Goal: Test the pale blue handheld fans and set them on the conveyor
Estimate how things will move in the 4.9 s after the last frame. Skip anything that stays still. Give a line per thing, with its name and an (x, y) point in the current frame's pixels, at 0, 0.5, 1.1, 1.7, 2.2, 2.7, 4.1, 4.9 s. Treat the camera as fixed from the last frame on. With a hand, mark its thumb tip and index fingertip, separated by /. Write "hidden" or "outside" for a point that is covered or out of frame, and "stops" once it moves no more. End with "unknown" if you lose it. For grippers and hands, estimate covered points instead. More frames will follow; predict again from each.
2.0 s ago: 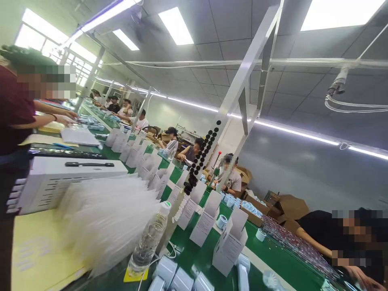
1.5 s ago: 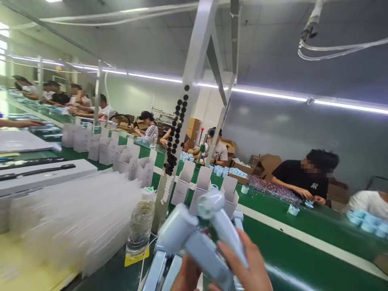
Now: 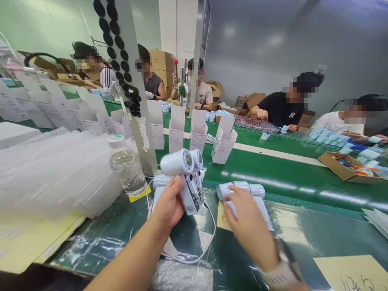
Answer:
pale blue handheld fan: (182, 176) (179, 182) (182, 183) (177, 184) (180, 185) (178, 180) (205, 188) (204, 186)
pale blue handheld fan: (196, 174) (195, 176) (196, 176) (194, 176) (195, 177) (191, 173) (229, 188) (228, 192)
pale blue handheld fan: (228, 196) (232, 208) stops
white charging cable: (203, 255) (196, 286) (196, 290) (197, 278) (198, 281) (201, 282) (198, 260) (198, 260)
left hand: (181, 175)/(189, 175) (163, 173)/(187, 183) (166, 180)/(190, 186) (159, 181)/(187, 188) (161, 182)/(189, 188) (167, 174)/(190, 173) (214, 206)/(215, 193) (212, 197)/(208, 190)
right hand: (229, 207)/(225, 200) (197, 222)/(192, 223) (198, 214)/(194, 230) (200, 212)/(199, 228) (204, 207)/(202, 225) (207, 207)/(204, 219) (224, 199)/(223, 191) (225, 199)/(225, 191)

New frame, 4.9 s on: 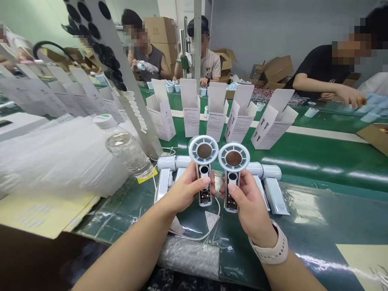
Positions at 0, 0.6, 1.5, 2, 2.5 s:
pale blue handheld fan: (204, 168) (204, 169) (209, 176) (203, 174) (201, 175)
pale blue handheld fan: (233, 174) (238, 171) (239, 184) (237, 182) (241, 186)
left hand: (212, 180)/(210, 173) (212, 178)/(208, 168) (216, 194)/(215, 170) (214, 184)/(214, 177) (200, 175)/(212, 174)
right hand: (229, 182)/(230, 172) (233, 176)/(232, 173) (247, 173)/(233, 173) (244, 176)/(234, 175) (248, 177)/(237, 173)

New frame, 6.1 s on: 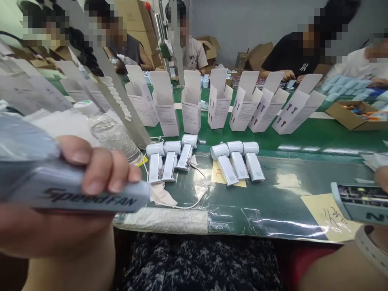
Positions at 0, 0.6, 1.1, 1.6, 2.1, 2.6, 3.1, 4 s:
pale blue handheld fan: hidden (183, 170) (181, 171) (229, 180) (329, 164) (332, 168) stops
pale blue handheld fan: hidden hidden hidden (255, 199) (352, 165) (357, 167) stops
pale blue handheld fan: (238, 159) (238, 159) (238, 159) (238, 159) (238, 159) (233, 154) (180, 146) (161, 141)
pale blue handheld fan: (253, 159) (253, 159) (253, 159) (253, 159) (253, 159) (247, 148) (202, 149) (174, 138)
white charging cable: (197, 203) (197, 203) (197, 203) (197, 203) (197, 203) (197, 203) (197, 203) (190, 214)

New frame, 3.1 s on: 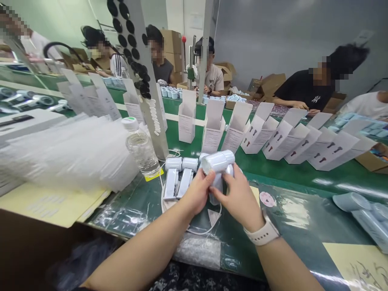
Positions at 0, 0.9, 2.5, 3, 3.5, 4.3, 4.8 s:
pale blue handheld fan: (217, 171) (195, 161) (192, 158) (213, 162) (231, 165) (234, 166) (231, 170)
pale blue handheld fan: (228, 172) (205, 159) (206, 152) (265, 170) (267, 173) (252, 177) (253, 182)
left hand: (214, 169)/(218, 163) (174, 149)/(194, 155) (180, 159)/(193, 163) unknown
right hand: (216, 186)/(219, 176) (211, 193)/(205, 193) (218, 182)/(213, 184) (235, 182)/(238, 174) (237, 192)/(237, 179) (240, 192)/(234, 189) (242, 191)/(234, 184)

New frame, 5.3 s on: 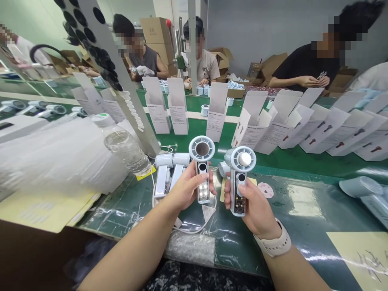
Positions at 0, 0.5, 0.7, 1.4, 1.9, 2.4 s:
pale blue handheld fan: (202, 167) (203, 169) (209, 174) (211, 221) (208, 222) (203, 222)
pale blue handheld fan: (240, 178) (243, 177) (238, 183) (247, 230) (249, 234) (256, 252)
left hand: (211, 175)/(209, 167) (214, 175)/(209, 166) (208, 172)/(209, 170) (211, 237)/(219, 206) (206, 234)/(216, 205) (200, 208)/(218, 225)
right hand: (237, 183)/(228, 177) (243, 176)/(236, 178) (247, 172)/(228, 179) (253, 227)/(235, 210) (253, 243)/(238, 212) (267, 229)/(244, 236)

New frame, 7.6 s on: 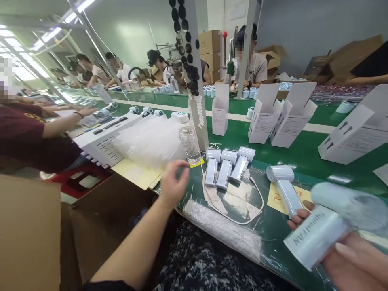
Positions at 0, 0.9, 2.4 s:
pale blue handheld fan: (330, 222) (257, 225) (275, 247)
left hand: (186, 171)/(188, 168) (141, 174)/(142, 176) (256, 246)/(249, 243)
right hand: (318, 229)/(301, 209) (263, 251)/(249, 205) (284, 279)/(262, 229)

